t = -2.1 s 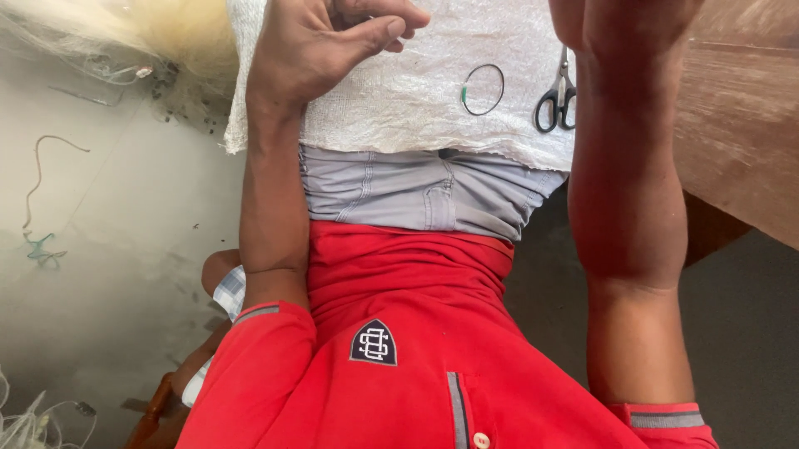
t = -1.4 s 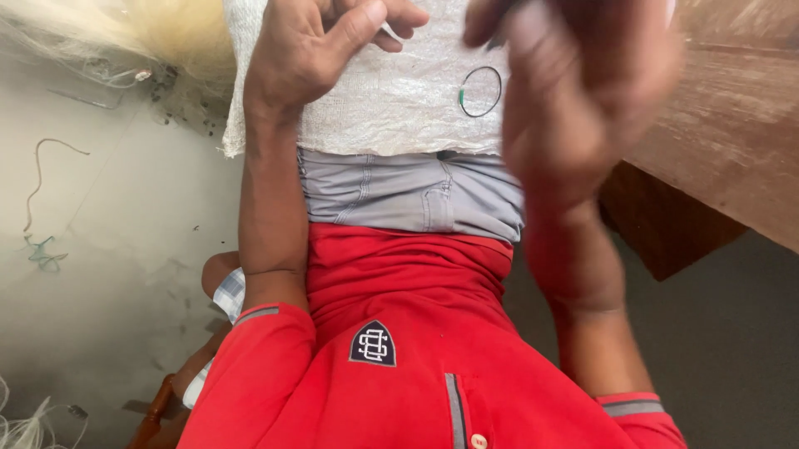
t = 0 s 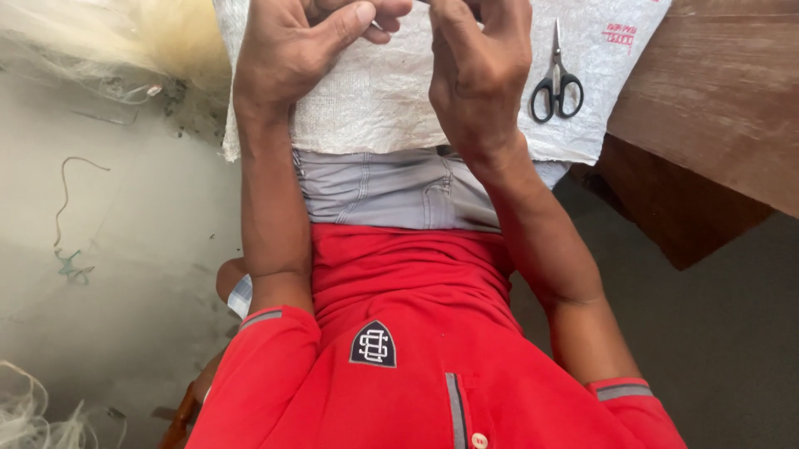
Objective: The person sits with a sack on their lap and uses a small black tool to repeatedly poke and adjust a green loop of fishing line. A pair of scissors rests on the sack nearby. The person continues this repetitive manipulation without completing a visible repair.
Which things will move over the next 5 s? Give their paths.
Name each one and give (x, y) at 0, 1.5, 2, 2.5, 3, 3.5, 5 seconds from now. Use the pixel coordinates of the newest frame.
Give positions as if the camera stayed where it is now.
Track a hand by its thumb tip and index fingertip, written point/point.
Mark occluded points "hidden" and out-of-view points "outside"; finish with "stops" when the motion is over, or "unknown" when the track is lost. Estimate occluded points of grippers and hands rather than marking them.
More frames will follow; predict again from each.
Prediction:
black netting needle: (452, 4) (391, 12) (415, 81) (452, 3) outside stops
left hand: (367, 13)/outside (359, 15)/(363, 22) outside (363, 1)/outside (366, 12)/(382, 3) (369, 14)/(386, 9) (368, 21)/(387, 15)
right hand: (430, 11)/outside (363, 35)/outside (398, 100)/(394, 112) (423, 6)/outside outside (405, 7)/outside (420, 3)/outside

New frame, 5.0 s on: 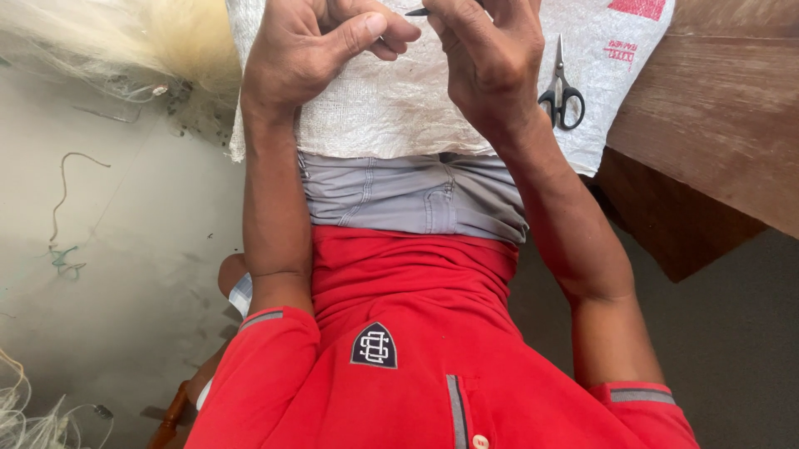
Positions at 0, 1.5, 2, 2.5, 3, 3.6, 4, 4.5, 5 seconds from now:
black netting needle: (452, 7) (456, 19) (436, 22) (393, 42) (362, 88) (397, 183) (415, 202) (479, 30) (452, 12)
left hand: (378, 27)/(397, 22) (380, 25)/(396, 24) (385, 24)/(401, 20) (379, 27)/(388, 30) (377, 35)/(393, 30) (383, 41)/(392, 36) (391, 49)/(397, 34) (372, 8)/outside (376, 17)/outside
right hand: (430, 10)/outside (423, 17)/(425, 21) (418, 24)/(421, 28) (377, 47)/(355, 41) (351, 85)/(347, 91) (389, 169)/(397, 175) (407, 188)/(416, 194) (494, 6)/outside outside/(379, 1)

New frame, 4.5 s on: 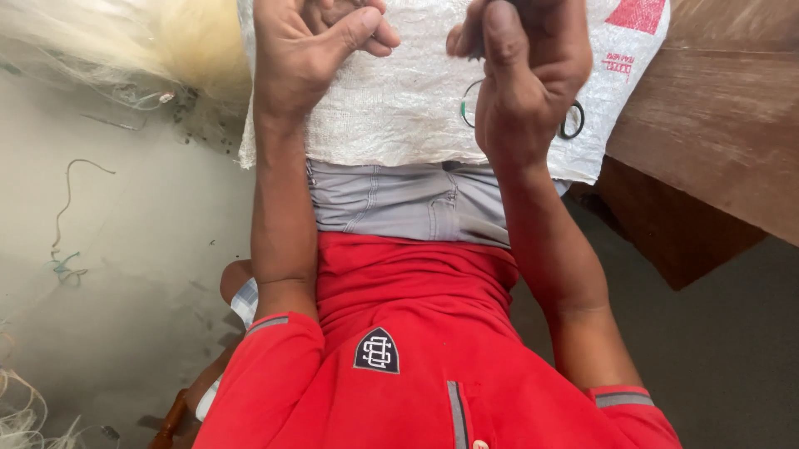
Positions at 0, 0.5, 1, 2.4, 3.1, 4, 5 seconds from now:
black netting needle: (479, 37) (453, 21) (432, 7) (450, 27) hidden (460, 41) (460, 29)
left hand: (376, 17)/outside (380, 25)/outside (376, 30)/(368, 10) (394, 35)/(386, 16) (385, 46)/(388, 35) (390, 49)/(387, 46) (385, 29)/(387, 17)
right hand: (493, 14)/outside outside/(383, 11) (381, 5)/(378, 23) (412, 50)/(412, 46) (421, 19)/(419, 28) (432, 16)/(458, 35) (431, 43)/(423, 44)

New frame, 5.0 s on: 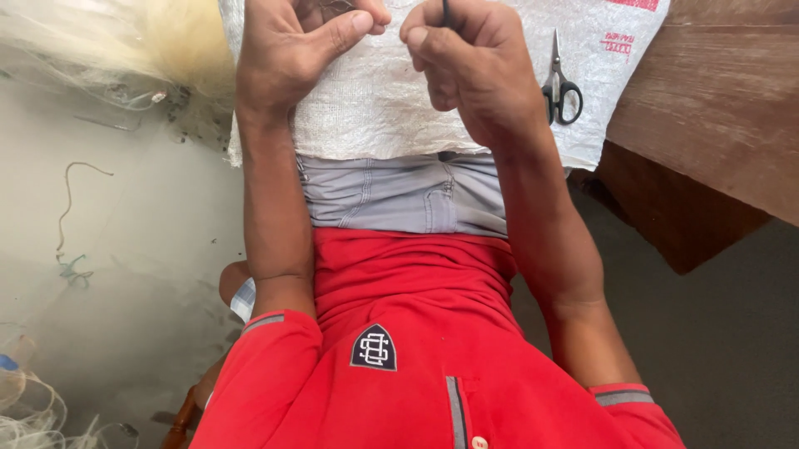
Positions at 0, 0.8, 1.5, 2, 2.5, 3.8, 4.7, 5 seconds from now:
black netting needle: (447, 17) (535, 75) outside outside (383, 25) (423, 44) (424, 33) (382, 27)
left hand: (370, 20)/(372, 7) (338, 11)/(288, 1) (352, 25)/(322, 28) (354, 28)/(326, 27) (364, 29)/(332, 27) (369, 30)/(318, 31) (370, 38)/(320, 35) (376, 43)/(339, 28)
right hand: (417, 34)/(408, 35) (509, 90)/(517, 37) outside outside (377, 22)/(379, 40) (411, 40)/(406, 10) (407, 30)/(410, 17) (357, 33)/(355, 19)

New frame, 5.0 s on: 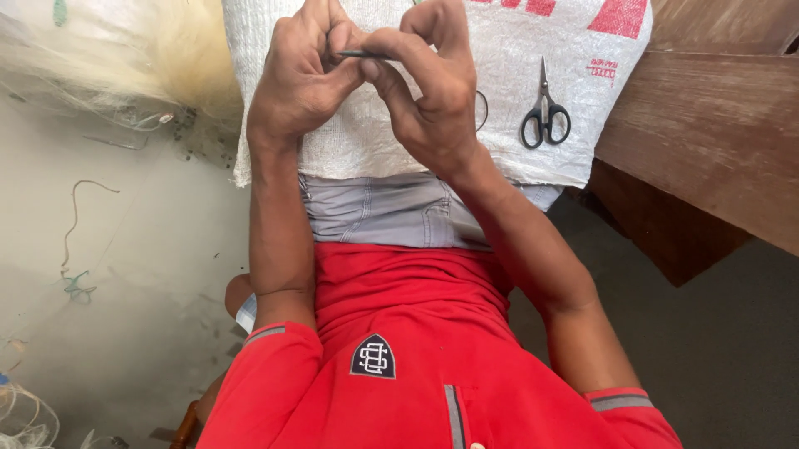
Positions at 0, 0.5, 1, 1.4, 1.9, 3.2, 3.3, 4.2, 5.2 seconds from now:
black netting needle: (385, 55) (432, 137) (469, 149) (487, 160) (488, 188) (464, 181) (461, 188) (476, 154) (434, 79)
left hand: (380, 67)/(344, 54) (375, 63)/(334, 68) (376, 74)/(338, 70) (375, 78)/(337, 77) (374, 81)/(336, 77) (366, 54)/outside (368, 57)/(324, 58) (355, 38)/(314, 33) (336, 45)/(291, 30)
right hand: (362, 60)/(360, 48) (440, 136)/(432, 153) (463, 161)/(478, 155) (485, 167)/(500, 164) (491, 200)/(500, 188) (469, 190)/(465, 180) (462, 199)/(461, 190) (481, 159)/(483, 146) (421, 66)/(413, 63)

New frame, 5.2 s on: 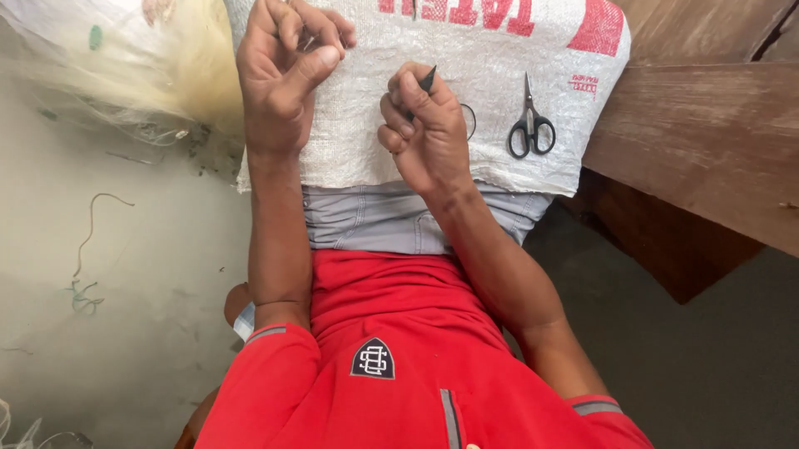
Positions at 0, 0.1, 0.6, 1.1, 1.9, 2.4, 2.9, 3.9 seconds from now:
black netting needle: (419, 92) (421, 90) (407, 93) (414, 110) (423, 164) (397, 151) (393, 153) (382, 157)
left hand: (330, 60)/(290, 47) (325, 48)/(293, 38) (299, 49)/(297, 37) (302, 50)/(278, 40) (350, 66)/(295, 46) (363, 69)/(313, 49) (374, 66)/(337, 52) (375, 64)/(372, 41)
right hand: (408, 81)/(401, 79) (406, 80)/(399, 77) (390, 80)/(384, 77) (393, 101)/(385, 83) (402, 169)/(399, 140) (372, 146)/(365, 147) stops

